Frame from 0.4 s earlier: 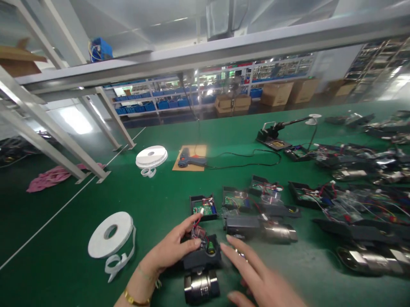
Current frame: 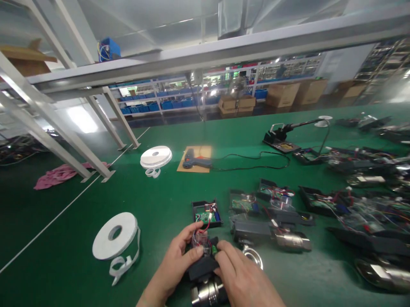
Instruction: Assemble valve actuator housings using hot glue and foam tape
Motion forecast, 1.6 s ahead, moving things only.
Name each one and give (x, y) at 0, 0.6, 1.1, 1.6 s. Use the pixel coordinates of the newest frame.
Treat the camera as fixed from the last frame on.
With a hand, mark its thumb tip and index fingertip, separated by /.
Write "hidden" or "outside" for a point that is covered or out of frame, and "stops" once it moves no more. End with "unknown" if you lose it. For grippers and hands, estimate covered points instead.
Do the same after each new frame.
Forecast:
black valve actuator housing with green battery and wired cover: (205, 258) (209, 260) (214, 262) (210, 266)
left hand: (202, 247)/(203, 225) (202, 248)/(202, 229) (199, 240)/(205, 230) (189, 243)/(205, 231)
right hand: (229, 266)/(215, 260) (244, 287)/(227, 278) (239, 269)/(230, 268) (214, 255)/(207, 242)

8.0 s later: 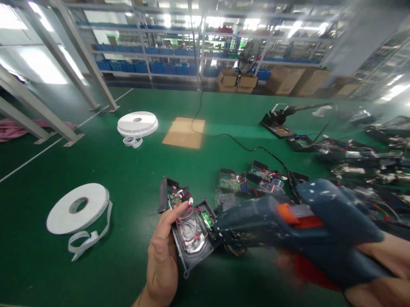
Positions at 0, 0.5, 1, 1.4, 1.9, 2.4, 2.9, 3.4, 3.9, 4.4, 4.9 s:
black valve actuator housing with green battery and wired cover: (194, 235) (196, 233) (197, 231) (188, 245) (186, 248) (184, 250) (187, 250) (185, 251) (192, 255) (200, 260) (207, 258)

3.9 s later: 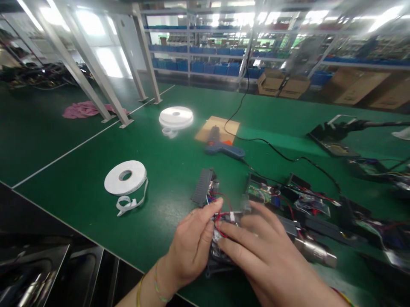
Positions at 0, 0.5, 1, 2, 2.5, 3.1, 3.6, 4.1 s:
black valve actuator housing with green battery and wired cover: (219, 245) (225, 252) (231, 253) (230, 254) (226, 256) (228, 254) (233, 258) (231, 260)
left hand: (211, 227)/(221, 203) (219, 238)/(220, 205) (213, 243)/(216, 207) (213, 238)/(212, 207) (213, 241)/(211, 210) (216, 241)/(212, 210) (220, 243)/(217, 213) (225, 259)/(211, 215)
right hand: (241, 246)/(216, 243) (247, 261)/(224, 257) (242, 247)/(240, 233) (266, 293)/(256, 289) (235, 267)/(226, 249) (238, 266)/(226, 246) (236, 281)/(230, 247) (243, 280)/(224, 242)

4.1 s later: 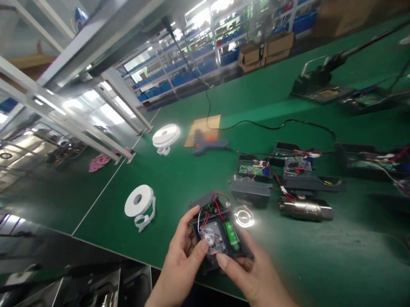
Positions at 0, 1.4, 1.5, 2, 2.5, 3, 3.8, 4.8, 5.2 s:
left hand: (207, 238)/(198, 208) (207, 242)/(204, 217) (207, 239)/(204, 217) (204, 234)/(201, 212) (205, 233)/(196, 211) (207, 235)/(198, 210) (194, 226)/(207, 221) (193, 218)/(196, 228) (191, 228)/(192, 233)
right hand: (216, 249)/(216, 227) (212, 250)/(224, 227) (212, 250)/(223, 228) (219, 255)/(218, 230) (224, 249)/(220, 233) (223, 250)/(220, 233) (223, 245)/(220, 227) (212, 252)/(211, 245) (212, 255)/(209, 239)

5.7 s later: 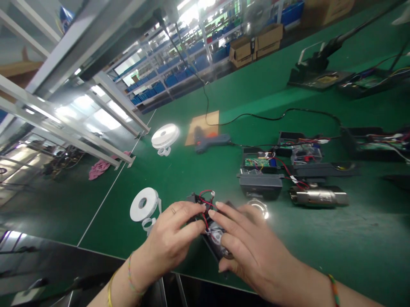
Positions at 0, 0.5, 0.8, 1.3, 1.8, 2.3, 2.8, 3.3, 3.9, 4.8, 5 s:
black valve actuator housing with green battery and wired cover: (219, 237) (211, 241) (213, 246) (210, 258) (209, 261) (209, 261) (210, 273) (218, 287) (230, 286) stops
left hand: (192, 225)/(205, 228) (191, 248)/(203, 240) (190, 247)/(199, 240) (189, 255)/(199, 253) (190, 258)/(198, 260) (192, 255)/(198, 260) (183, 275)/(187, 272) (206, 286)/(205, 269) (215, 282)/(214, 261) (217, 276)/(217, 266) (216, 275)/(212, 262)
right hand: (215, 265)/(213, 237) (206, 277)/(209, 244) (209, 281)/(206, 246) (209, 276)/(207, 269) (210, 269)/(200, 261) (207, 263)/(208, 269) (212, 293)/(219, 287) outside/(205, 273) (235, 284)/(234, 268) (247, 305)/(235, 267) (246, 303)/(233, 270)

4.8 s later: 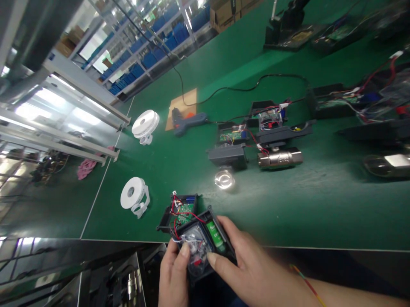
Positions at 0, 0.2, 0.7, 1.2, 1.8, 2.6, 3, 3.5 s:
left hand: (188, 238)/(195, 231) (186, 237)/(191, 229) (192, 251)/(189, 230) (198, 258)/(194, 232) (200, 257)/(197, 231) (192, 257)/(198, 231) (193, 256)/(196, 231) (198, 261)/(198, 236)
right hand: (213, 254)/(206, 229) (211, 253)/(205, 231) (210, 253)/(202, 225) (203, 254)/(203, 223) (200, 252)/(203, 223) (199, 247)/(206, 222) (198, 248)/(206, 224) (201, 250)/(206, 216)

